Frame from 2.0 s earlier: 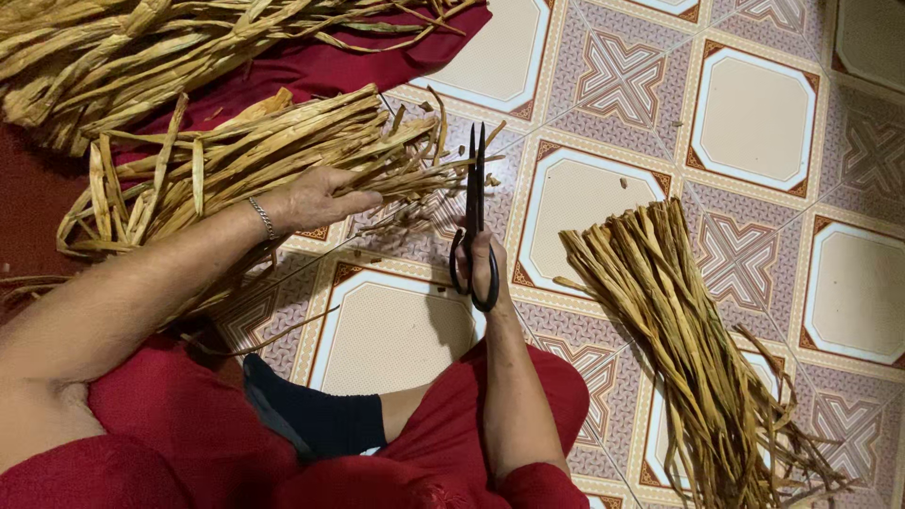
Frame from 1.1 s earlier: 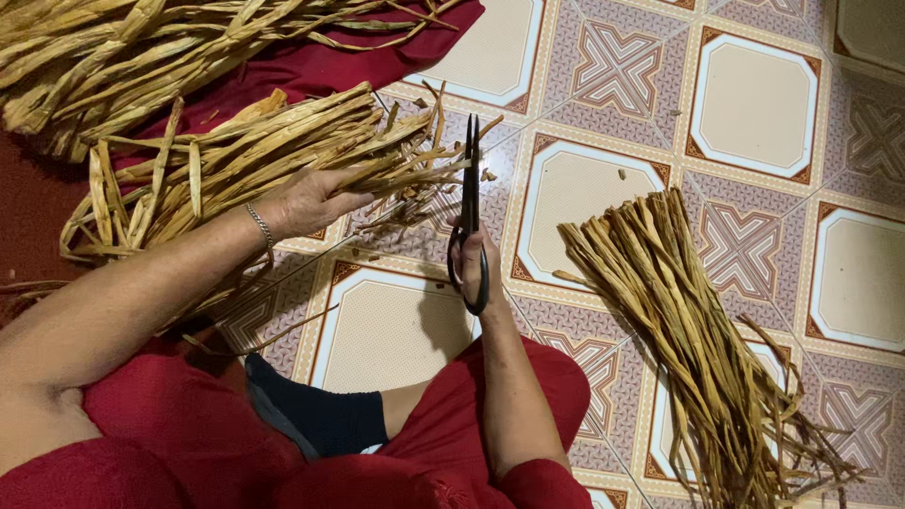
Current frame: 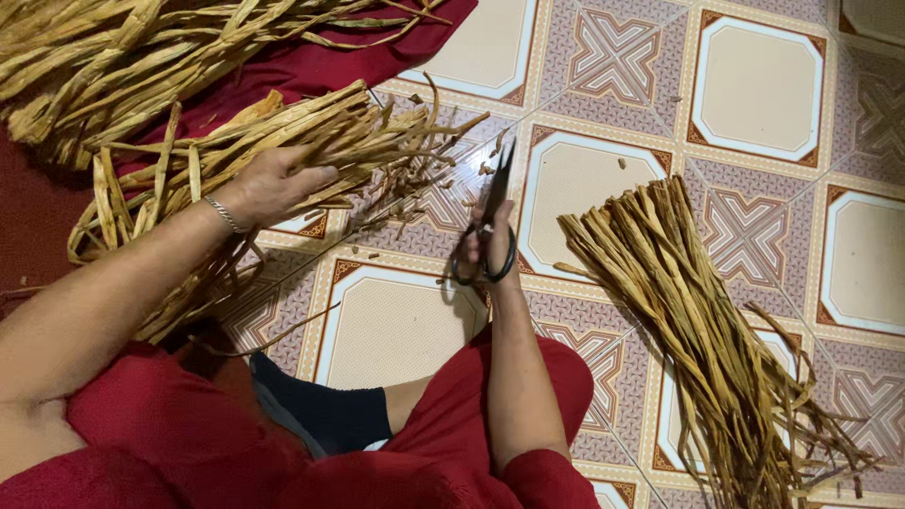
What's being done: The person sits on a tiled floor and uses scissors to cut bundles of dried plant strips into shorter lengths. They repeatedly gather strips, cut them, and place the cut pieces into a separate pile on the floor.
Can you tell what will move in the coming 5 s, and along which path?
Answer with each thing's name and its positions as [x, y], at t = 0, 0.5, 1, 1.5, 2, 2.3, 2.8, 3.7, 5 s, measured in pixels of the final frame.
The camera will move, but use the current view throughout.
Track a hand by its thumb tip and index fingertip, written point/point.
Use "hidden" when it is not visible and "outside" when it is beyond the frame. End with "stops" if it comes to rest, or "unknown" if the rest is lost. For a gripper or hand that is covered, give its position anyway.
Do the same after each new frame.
black scissors: [491, 215] [454, 220] [477, 216] [436, 221] [431, 223] [434, 221] [450, 218] [434, 221] [482, 203]
bunch of long dried plant strips: [269, 195] [236, 200] [223, 196] [228, 192] [236, 193] [234, 198] [236, 201] [210, 199] [202, 195]
left hand: [335, 175]/[333, 169] [309, 187]/[291, 204] [286, 175]/[278, 173] [277, 143]/[266, 150] [283, 159]/[297, 141] [288, 173]/[308, 163] [289, 179]/[306, 172] [256, 175]/[281, 166] [262, 165]/[273, 160]
right hand: [513, 199]/[470, 212] [478, 198]/[433, 218] [501, 201]/[455, 215] [451, 219]/[417, 228] [446, 226]/[414, 229] [448, 221]/[417, 219] [455, 223]/[430, 227] [465, 217]/[412, 215] [478, 217]/[458, 203]

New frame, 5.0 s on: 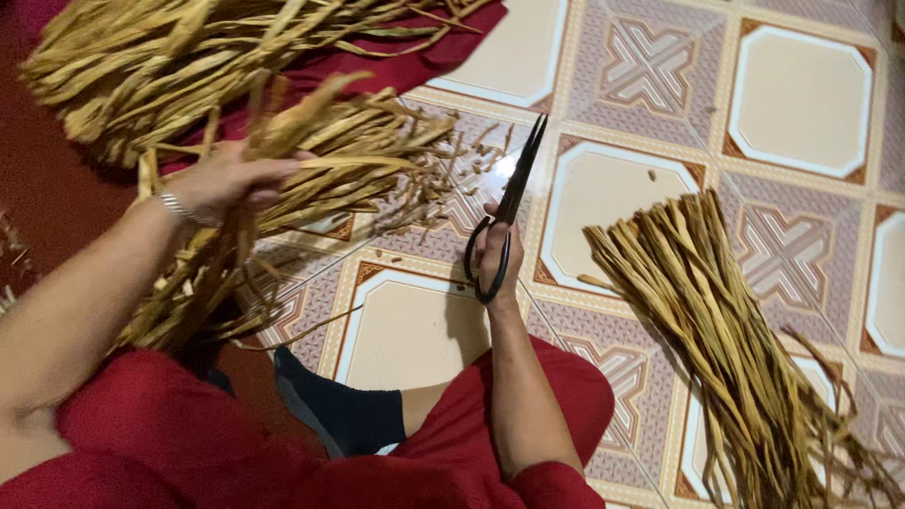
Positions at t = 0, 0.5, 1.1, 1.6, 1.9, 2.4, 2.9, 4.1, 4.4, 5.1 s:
black scissors: [508, 212] [432, 234] [437, 227] [432, 230] [434, 228] [435, 230] [462, 221] [443, 228] stops
bunch of long dried plant strips: [238, 195] [299, 204] [303, 206] [302, 206] [307, 209] stops
left hand: [295, 168]/[305, 163] [351, 161]/[358, 171] [352, 161]/[352, 181] [352, 162]/[349, 182] [361, 181]/[343, 195] [356, 170]/[342, 193] [350, 169]/[338, 187] [352, 179]/[332, 195] [354, 178]/[328, 199] [362, 193]/[344, 217]
right hand: [503, 226]/[484, 210] [418, 259]/[434, 222] [416, 255]/[443, 215] [411, 258]/[437, 217] [420, 257]/[439, 217] [426, 258]/[435, 229] [451, 247]/[451, 220] [446, 249]/[437, 227] [453, 245]/[434, 240] [455, 244]/[435, 238]

